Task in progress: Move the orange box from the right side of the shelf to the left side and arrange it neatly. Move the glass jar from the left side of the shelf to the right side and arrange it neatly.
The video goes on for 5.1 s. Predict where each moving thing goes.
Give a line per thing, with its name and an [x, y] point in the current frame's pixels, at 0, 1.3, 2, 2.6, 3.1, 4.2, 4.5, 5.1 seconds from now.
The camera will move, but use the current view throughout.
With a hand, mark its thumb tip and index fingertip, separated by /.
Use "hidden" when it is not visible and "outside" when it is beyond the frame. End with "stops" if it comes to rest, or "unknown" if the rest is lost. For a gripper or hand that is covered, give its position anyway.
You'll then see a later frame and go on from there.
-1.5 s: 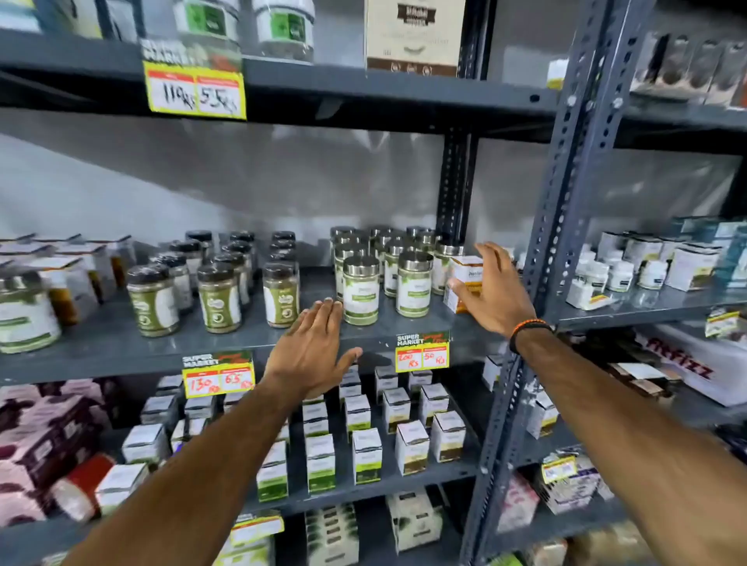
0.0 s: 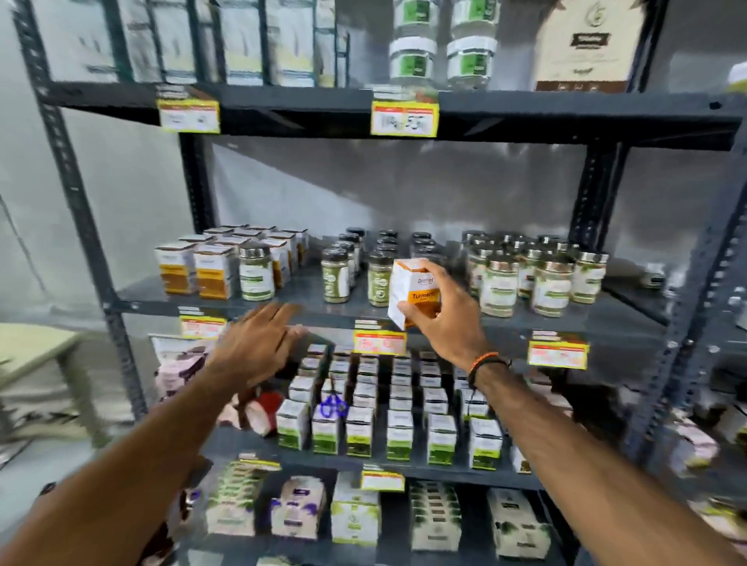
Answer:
orange and white turmeric box: [414, 293] hidden hidden [288, 275] stops
glass jar with silver lid and green-white label: [256, 274] [256, 274] [237, 261] [403, 298] [618, 297] [608, 288] stops
left hand: [298, 328]/[296, 310] [170, 304]/[161, 282] [168, 304]/[160, 283] [243, 333]/[228, 317] [495, 328]/[471, 300] stops
right hand: [401, 302]/[422, 261] [228, 256]/[254, 228] [220, 249]/[247, 231] [396, 283]/[411, 260] [605, 285]/[623, 259] [583, 315]/[606, 299] [581, 316]/[606, 304] [584, 317]/[611, 317]

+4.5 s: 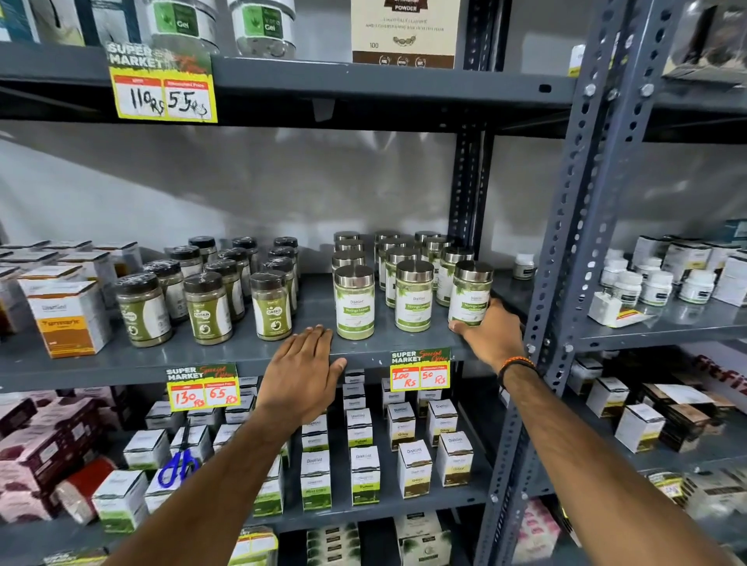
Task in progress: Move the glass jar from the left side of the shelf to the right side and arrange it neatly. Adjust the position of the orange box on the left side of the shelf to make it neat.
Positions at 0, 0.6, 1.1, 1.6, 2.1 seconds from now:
left hand: [339, 359]/[325, 333] [342, 362]/[327, 330] [110, 444]/[109, 405] outside outside
right hand: [451, 326]/[477, 309] [453, 328]/[482, 323] [300, 374]/[319, 340] [36, 364]/[95, 329] [40, 347]/[93, 315]

